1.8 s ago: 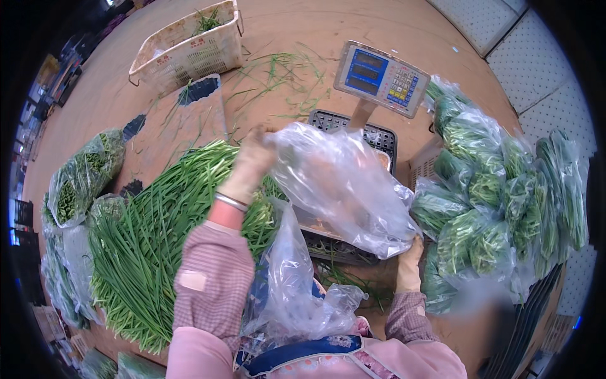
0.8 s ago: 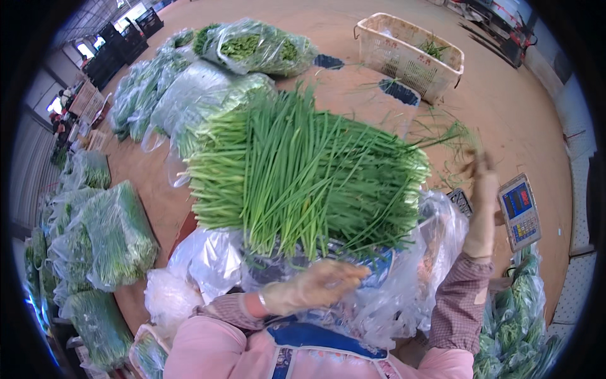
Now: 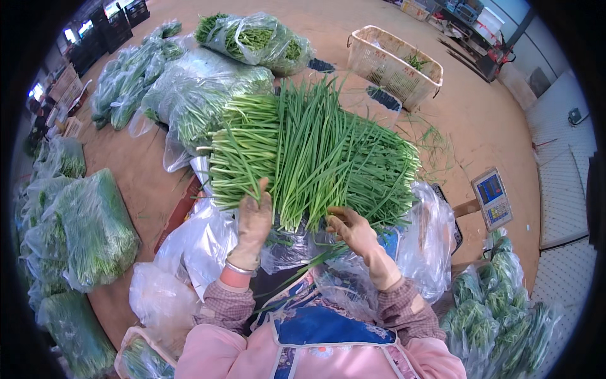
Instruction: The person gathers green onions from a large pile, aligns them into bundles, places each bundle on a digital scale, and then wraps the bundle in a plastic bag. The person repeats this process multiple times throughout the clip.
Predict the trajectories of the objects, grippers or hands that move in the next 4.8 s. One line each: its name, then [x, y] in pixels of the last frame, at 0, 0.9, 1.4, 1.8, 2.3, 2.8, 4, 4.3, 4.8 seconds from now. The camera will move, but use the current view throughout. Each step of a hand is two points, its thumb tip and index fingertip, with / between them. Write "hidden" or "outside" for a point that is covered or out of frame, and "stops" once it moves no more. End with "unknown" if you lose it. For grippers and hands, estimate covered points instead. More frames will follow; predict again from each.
bunch of green onions: [308, 161] [293, 167] [263, 168] [297, 167] [298, 168] [268, 173] [270, 174] [261, 175] [282, 178]
left hand: [264, 193]/[262, 181] [279, 210]/[287, 201] [273, 211]/[282, 209] [295, 211]/[306, 209] [288, 204]/[306, 205] [290, 220]/[293, 215] [284, 224]/[291, 214] [281, 223]/[287, 212] [301, 232]/[305, 221]
right hand: [332, 216]/[332, 211] [301, 215]/[302, 222] [350, 197]/[341, 202] [322, 221]/[334, 216] [343, 201]/[332, 205] [373, 189]/[367, 183] [393, 117]/[383, 121] [354, 212]/[360, 208] [311, 223]/[319, 220]

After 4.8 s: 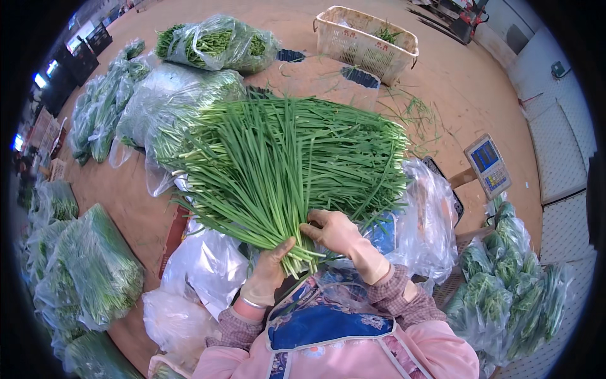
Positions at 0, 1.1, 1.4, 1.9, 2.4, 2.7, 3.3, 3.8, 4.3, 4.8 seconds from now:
bunch of green onions: [263, 188] [263, 194] [264, 193] [262, 193] [259, 191] [252, 185] [268, 184] [381, 187] [475, 203] [466, 202]
left hand: [292, 240]/[296, 227] [293, 242]/[299, 229] [290, 239]/[303, 231] [285, 237]/[304, 227] [296, 241]/[301, 233] [287, 248]/[288, 234] [292, 245]/[300, 228] [360, 248]/[356, 236] [401, 222]/[407, 205] [474, 179]/[483, 174]
right hand: [302, 228]/[310, 223] [294, 227]/[305, 232] [304, 232]/[310, 240] [308, 248]/[314, 246] [382, 119]/[361, 133] [324, 146]/[321, 140] [359, 200]/[362, 207] [354, 233]/[352, 211] [456, 226]/[451, 209] [448, 235]/[442, 221]

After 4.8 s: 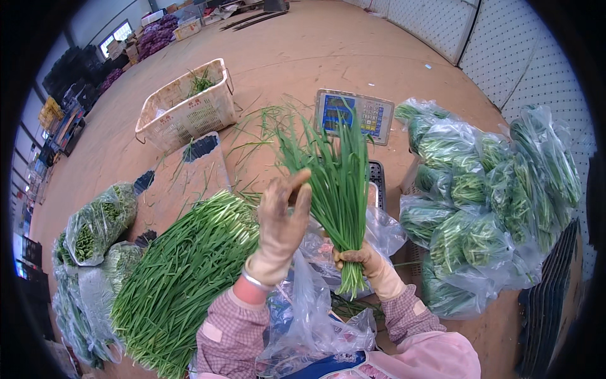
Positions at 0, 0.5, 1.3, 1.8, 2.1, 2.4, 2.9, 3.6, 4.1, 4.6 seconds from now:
clear plastic bag: [374, 237] [374, 237] [341, 218] [336, 214] [335, 212] [326, 206] [320, 214] [319, 209] [323, 222] [323, 222]
bunch of green onions: [339, 199] [404, 186] [285, 233] [284, 236] [284, 237] [285, 237] [329, 226] [329, 219] [329, 219] [343, 227]
left hand: [303, 192]/[307, 176] [257, 169]/[243, 158] [287, 220]/[274, 199] [289, 222]/[278, 204] [293, 219]/[285, 203] [291, 213]/[284, 203] [256, 195]/[255, 190] [282, 190]/[294, 168] [281, 272]/[283, 246] [230, 348]/[218, 333]
right hand: [343, 257]/[330, 244] [397, 222]/[389, 222] [335, 249]/[321, 224] [331, 251]/[318, 224] [329, 252]/[317, 227] [330, 247]/[323, 224] [353, 225]/[354, 210] [362, 220]/[365, 217] [354, 226]/[354, 222] [380, 254]/[381, 252]

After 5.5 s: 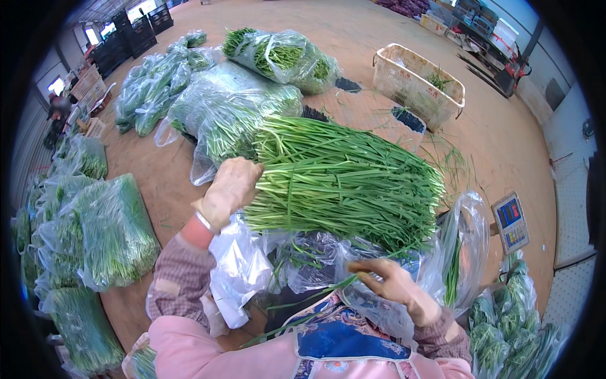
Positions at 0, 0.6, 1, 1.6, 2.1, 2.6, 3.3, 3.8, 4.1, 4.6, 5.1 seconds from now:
bunch of green onions: [322, 182] [341, 240] [345, 243] [354, 238] [372, 243] [479, 166] [329, 190] [326, 195] [323, 196] [325, 194] [333, 193]
left hand: [254, 188]/[257, 172] [281, 265]/[267, 238] [317, 303]/[302, 279] [315, 268]/[308, 257] [300, 204]/[296, 195] [302, 212]/[311, 187] [316, 238]/[326, 231] [303, 251]/[295, 234] [310, 256]/[304, 252] [306, 253]/[294, 241] [343, 277]/[307, 231]
right hand: [359, 277]/[348, 264] [312, 279]/[294, 270] [314, 285]/[298, 278] [319, 276]/[302, 270] [354, 276]/[331, 269] [440, 256]/[425, 207] [355, 245]/[363, 231] [338, 244]/[349, 243] [327, 257]/[332, 247] [339, 258]/[338, 257] [365, 236]/[370, 233]

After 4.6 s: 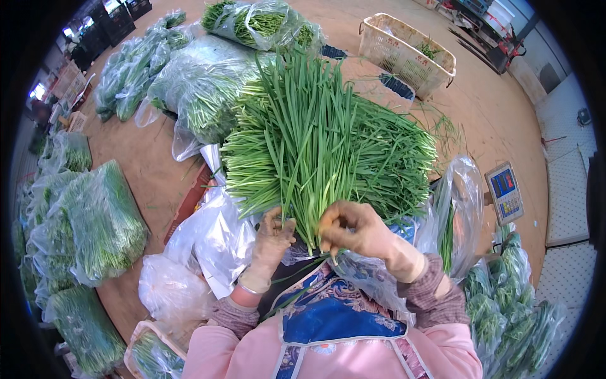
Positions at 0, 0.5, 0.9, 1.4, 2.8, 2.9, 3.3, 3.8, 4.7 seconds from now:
bunch of green onions: [308, 153] [317, 152] [308, 160] [304, 151] [276, 161] [275, 161] [270, 167] stops
left hand: [292, 221]/[279, 210] [334, 245]/[293, 197] [276, 216]/[261, 197] [259, 213]/[260, 205] [257, 236]/[276, 206] [257, 226]/[274, 203] [267, 210]/[270, 200] [279, 222]/[259, 204] [296, 237]/[246, 204]
right hand: [327, 223]/[327, 222] [354, 200]/[360, 198] [340, 212]/[347, 202] [365, 198]/[361, 190] [299, 227]/[308, 194] [285, 236]/[286, 206] [324, 210]/[323, 192] [354, 179]/[354, 179] [332, 143]/[339, 146]

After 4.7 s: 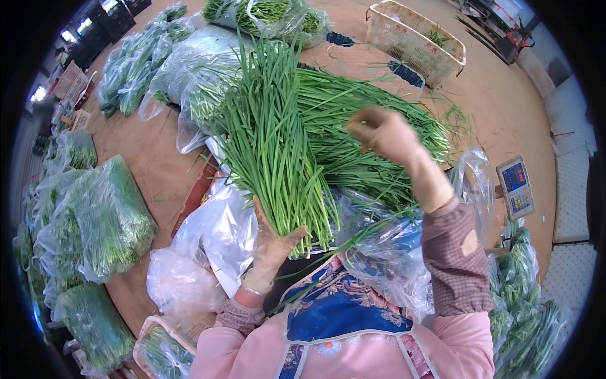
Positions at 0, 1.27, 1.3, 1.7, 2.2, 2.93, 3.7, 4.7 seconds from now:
bunch of green onions: [277, 156] [275, 158] [275, 160] [277, 162] [281, 158] [280, 159] [286, 157] [294, 159]
left hand: [305, 230]/[254, 197] [259, 208]/[267, 197] [258, 208]/[268, 198] [256, 210]/[265, 198] [261, 206]/[269, 196] [261, 207]/[269, 196] [301, 217]/[273, 192] [291, 209]/[298, 197]
right hand: [342, 134]/[350, 137] [314, 213]/[312, 164] [322, 205]/[323, 157] [330, 194]/[332, 171] [309, 206]/[320, 203] [308, 207]/[311, 195] [298, 316]/[293, 310] [353, 204]/[365, 176]

